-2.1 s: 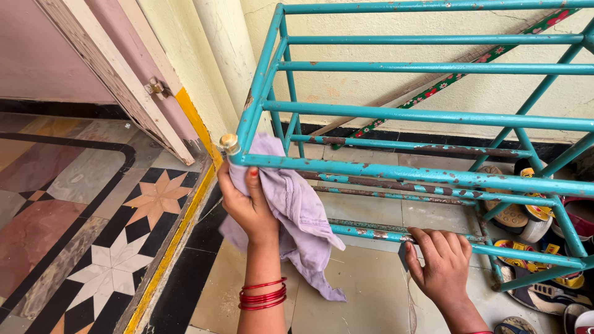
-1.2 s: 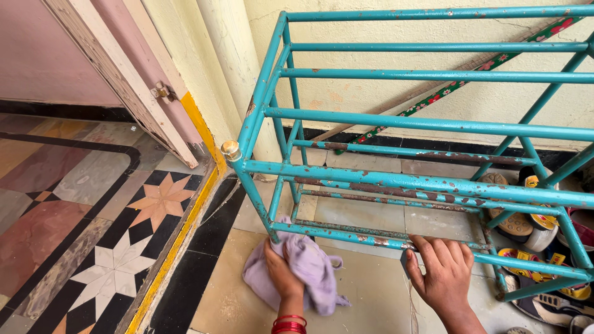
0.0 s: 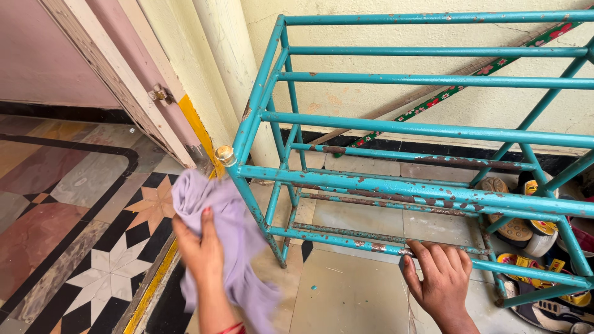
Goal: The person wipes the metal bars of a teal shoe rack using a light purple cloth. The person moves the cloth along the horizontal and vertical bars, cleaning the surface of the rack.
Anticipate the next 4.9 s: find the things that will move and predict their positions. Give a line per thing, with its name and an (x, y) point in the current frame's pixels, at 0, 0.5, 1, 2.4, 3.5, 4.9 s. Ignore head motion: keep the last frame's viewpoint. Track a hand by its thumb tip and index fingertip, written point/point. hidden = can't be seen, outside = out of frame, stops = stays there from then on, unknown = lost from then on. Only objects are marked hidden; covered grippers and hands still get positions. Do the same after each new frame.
light purple cloth: (227, 237) (293, 185) (294, 205) (322, 288) (314, 246) (312, 252)
left hand: (213, 209)/(194, 202) (289, 176)/(273, 157) (285, 178)/(280, 165) (333, 259)/(331, 250) (288, 240)/(269, 221) (277, 243)/(267, 223)
right hand: (406, 255)/(411, 242) (408, 256)/(413, 242) (408, 256)/(415, 244) (378, 282)/(398, 247) (276, 197)/(276, 182) (285, 192)/(284, 178)

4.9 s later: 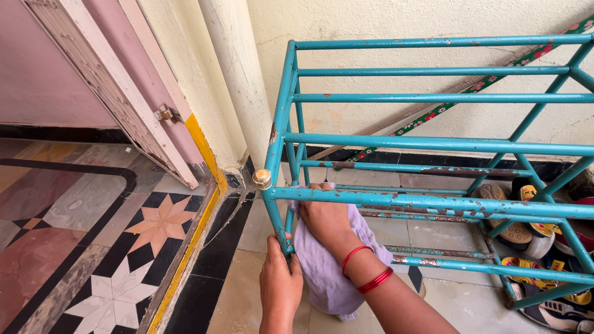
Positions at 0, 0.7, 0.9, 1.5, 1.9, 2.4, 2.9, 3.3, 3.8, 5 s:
light purple cloth: (329, 264) (331, 261) (331, 261) (332, 262) (332, 261) (332, 260) (330, 259) (344, 262) (382, 264) (470, 274)
left hand: (295, 257)/(284, 237) (295, 254)/(284, 236) (295, 254)/(284, 237) (294, 253)/(285, 237) (296, 252)/(285, 236) (296, 253)/(285, 236) (295, 253)/(284, 236) (299, 252)/(285, 235) (349, 241)/(311, 215) (382, 259)/(356, 252)
right hand: (300, 206)/(298, 192) (300, 200)/(301, 194) (299, 193)/(303, 193) (301, 200)/(303, 192) (298, 205)/(304, 196) (303, 203)/(295, 196) (300, 204)/(306, 197) (322, 208)/(327, 201) (363, 211)/(368, 204) (470, 217)/(492, 204)

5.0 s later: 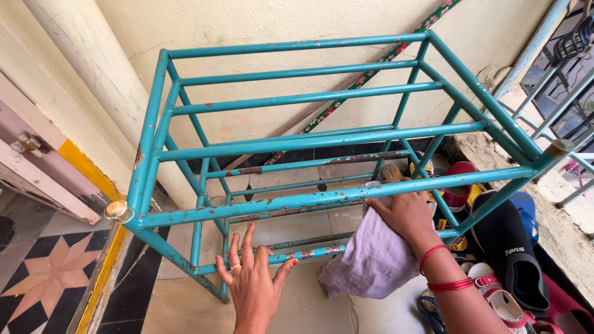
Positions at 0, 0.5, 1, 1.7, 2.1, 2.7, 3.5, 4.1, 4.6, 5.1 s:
light purple cloth: (376, 252) (386, 259) (396, 246) (414, 226) (418, 189) (410, 215) (446, 202) (453, 193) (435, 222) (436, 225)
left hand: (294, 260)/(271, 259) (291, 262)/(267, 255) (351, 268)/(337, 237) (385, 175)/(374, 157) (406, 120)/(386, 101) (412, 158)/(417, 145) (465, 123)/(445, 101) (465, 120)/(451, 111) (435, 170)/(418, 152) (438, 169)/(417, 163)
right hand: (368, 201)/(385, 184) (397, 202)/(400, 187) (405, 209)/(434, 209) (500, 203)/(489, 202) (529, 200)/(480, 199) (518, 199)/(470, 201) (520, 200)/(474, 201) (522, 201)/(469, 201) (523, 202)/(468, 201) (526, 205)/(474, 202)

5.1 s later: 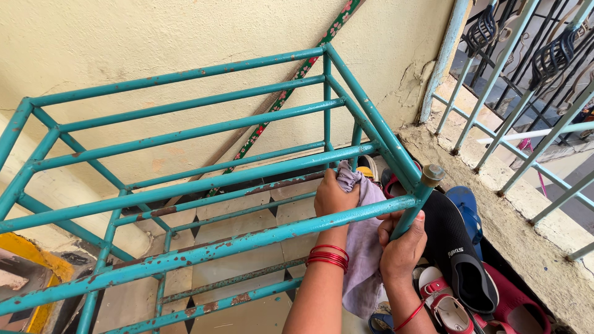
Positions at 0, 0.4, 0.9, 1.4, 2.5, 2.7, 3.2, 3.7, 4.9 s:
light purple cloth: (364, 241) (363, 247) (367, 257) (364, 248) (335, 268) (326, 268) (370, 316) (363, 304) (354, 317)
left hand: (360, 181)/(340, 177) (380, 203)/(360, 189) (374, 207)/(374, 207) (366, 228)/(349, 222) (300, 291)/(285, 265) outside/(350, 307) (319, 293)/(307, 273) (310, 278)/(294, 260) (298, 284)/(275, 277)
right hand: (427, 217)/(386, 217) (426, 215)/(385, 216) (426, 216)/(383, 217) (426, 217)/(385, 218) (387, 245)/(382, 247) (389, 251)/(370, 258) (398, 274)/(403, 257) (368, 255)/(372, 236) (359, 273)/(374, 257)

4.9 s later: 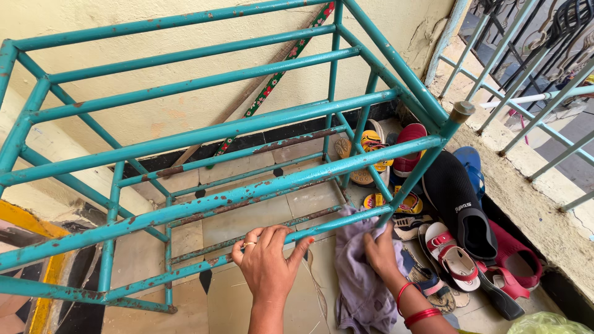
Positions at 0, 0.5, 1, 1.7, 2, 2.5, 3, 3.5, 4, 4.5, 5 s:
light purple cloth: (360, 274) (346, 275) (319, 261) (318, 260) (333, 235) (334, 240) (311, 225) (311, 231) (297, 212) (247, 243) (202, 239)
left hand: (312, 240)/(288, 235) (308, 234)/(287, 236) (304, 229)/(286, 231) (302, 226)/(285, 236) (304, 228)/(285, 233) (313, 235)/(286, 235) (313, 233)/(288, 235) (311, 230)/(287, 241) (309, 229)/(286, 243) (308, 226)/(286, 236) (307, 231)/(288, 239)
right hand: (365, 233)/(377, 218) (333, 233)/(347, 211) (328, 240)/(328, 216) (300, 240)/(302, 213) (342, 216)/(348, 190) (341, 223)/(341, 207) (313, 223)/(328, 205) (287, 238)/(289, 219) (298, 198)/(306, 177) (263, 219)/(273, 197) (235, 243)/(236, 226)

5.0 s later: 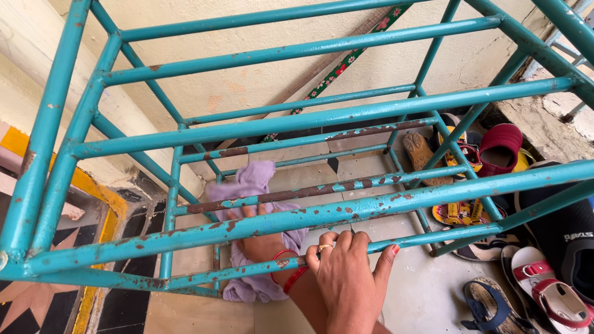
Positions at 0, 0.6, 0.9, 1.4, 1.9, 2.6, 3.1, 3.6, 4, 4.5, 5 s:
light purple cloth: (251, 227) (291, 239) (366, 205) (400, 261) (417, 299) (456, 282) (521, 256) (523, 257) (505, 271) (525, 261) (584, 218)
left hand: (395, 249)/(366, 252) (394, 249)/(370, 247) (394, 248)/(368, 248) (392, 247)/(366, 244) (393, 247)/(369, 242) (420, 246)/(389, 217) (487, 214)/(437, 172) (481, 223)/(439, 174) (480, 222)/(435, 174) (475, 222)/(435, 175) (481, 223)/(437, 176)
right hand: (284, 237)/(286, 218) (323, 233)/(322, 224) (376, 211)/(374, 204) (370, 214)/(389, 195) (449, 270)/(427, 247) (478, 222)/(465, 217) (570, 213)/(559, 188) (568, 219)/(568, 195) (558, 219)/(541, 199) (556, 212)/(572, 190) outside

